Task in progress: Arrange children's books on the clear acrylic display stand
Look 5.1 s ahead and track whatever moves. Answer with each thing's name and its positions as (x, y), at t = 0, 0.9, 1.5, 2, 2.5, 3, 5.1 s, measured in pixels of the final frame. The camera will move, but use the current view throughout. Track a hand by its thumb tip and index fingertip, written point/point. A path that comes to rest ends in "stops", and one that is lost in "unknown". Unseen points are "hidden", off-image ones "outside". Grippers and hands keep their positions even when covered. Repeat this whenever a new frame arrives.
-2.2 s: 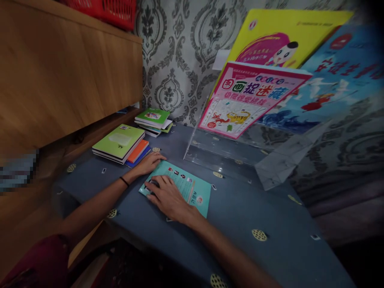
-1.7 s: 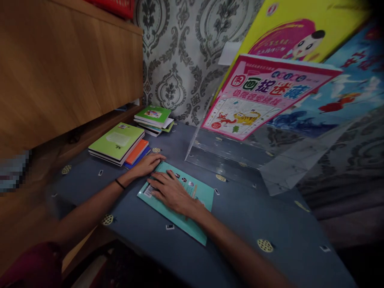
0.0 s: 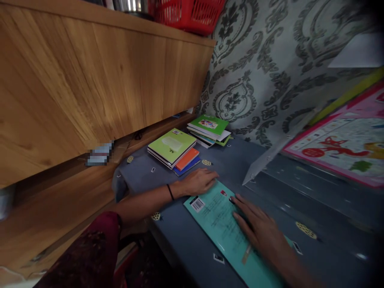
left hand: (214, 181)/(218, 180) (216, 189)/(213, 188) (215, 191)/(218, 185) (211, 188)/(217, 183) (213, 189)/(217, 183) (216, 194)/(225, 190) (218, 185)/(228, 185)
right hand: (233, 214)/(228, 199) (259, 237)/(251, 217) (267, 246)/(260, 224) (261, 242)/(257, 222) (261, 241)/(258, 223) (255, 236)/(254, 218) (214, 198)/(211, 197)

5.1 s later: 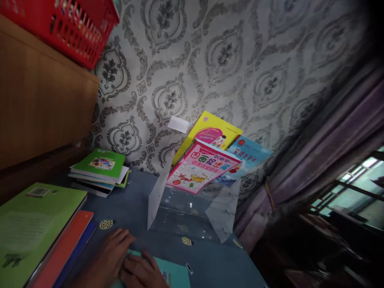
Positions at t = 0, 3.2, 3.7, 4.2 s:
teal and white Journey to the West book: (157, 276) (157, 276) (161, 284) outside
right hand: (118, 276)/(114, 274) (186, 286)/(174, 285) outside/(180, 278) outside

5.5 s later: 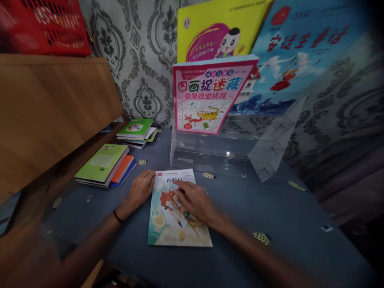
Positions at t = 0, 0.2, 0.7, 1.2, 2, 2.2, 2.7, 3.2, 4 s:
left hand: (154, 177)/(157, 178) (153, 177)/(157, 177) (151, 178)/(156, 178) (152, 178)/(157, 178) (152, 179)/(157, 178) (152, 179)/(156, 178) (155, 178)/(159, 176) (173, 179)/(175, 179) (185, 176)/(193, 177)
right hand: (178, 190)/(171, 182) (162, 184)/(154, 171) (159, 182)/(152, 171) (165, 182)/(161, 172) (184, 182)/(180, 172) (185, 183)/(181, 173) (191, 178)/(186, 170) (196, 171)/(190, 165) (199, 169)/(192, 164)

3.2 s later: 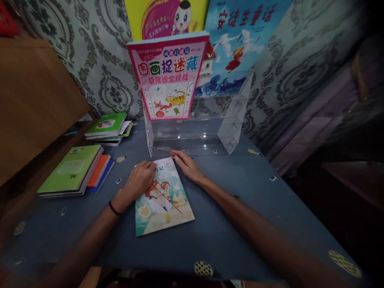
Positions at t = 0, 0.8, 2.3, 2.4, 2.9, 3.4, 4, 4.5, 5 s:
left hand: (154, 169)/(156, 169) (165, 164)/(173, 163) (172, 174)/(177, 170) (172, 175)/(177, 171) (174, 180)/(179, 175) (176, 184)/(181, 177) (175, 185)/(182, 180) (176, 188)/(181, 183) (175, 192)/(182, 188)
right hand: (174, 157)/(168, 153) (176, 154)/(170, 151) (175, 154)/(168, 153) (175, 154)/(168, 153) (176, 154)/(168, 154) (180, 157)/(171, 156) (185, 191)/(175, 188) (181, 200)/(177, 193) (186, 203)/(178, 196)

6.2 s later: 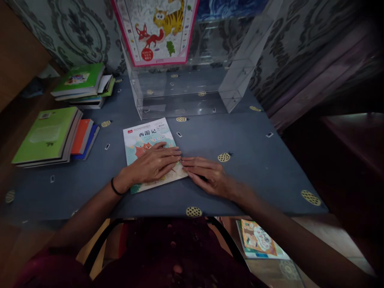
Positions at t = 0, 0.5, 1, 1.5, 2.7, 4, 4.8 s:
left hand: (174, 164)/(183, 160) (177, 174)/(188, 170) (178, 186)/(190, 179) (171, 192)/(183, 182) (130, 213)/(140, 198) (131, 162)/(126, 147) unknown
right hand: (189, 173)/(178, 172) (193, 166)/(183, 166) (193, 166)/(183, 167) (190, 185)/(178, 178) (191, 187)/(179, 182) (165, 161)/(164, 144) (168, 159)/(167, 139)

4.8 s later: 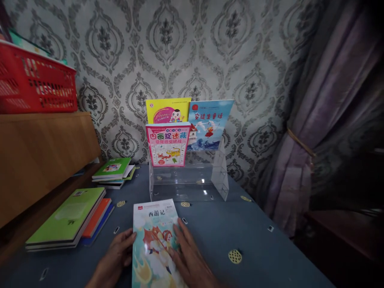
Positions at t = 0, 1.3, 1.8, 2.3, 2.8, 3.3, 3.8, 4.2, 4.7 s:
teal and white Journey to the West book: (158, 244) (163, 190) (170, 134) (173, 134) (171, 137) (170, 139) (170, 145) stops
right hand: (173, 251)/(172, 225) (183, 185)/(184, 188) (188, 135)/(189, 134) (188, 135)/(188, 130) (187, 137)/(187, 136) (184, 138)/(183, 135) (185, 144)/(186, 144) stops

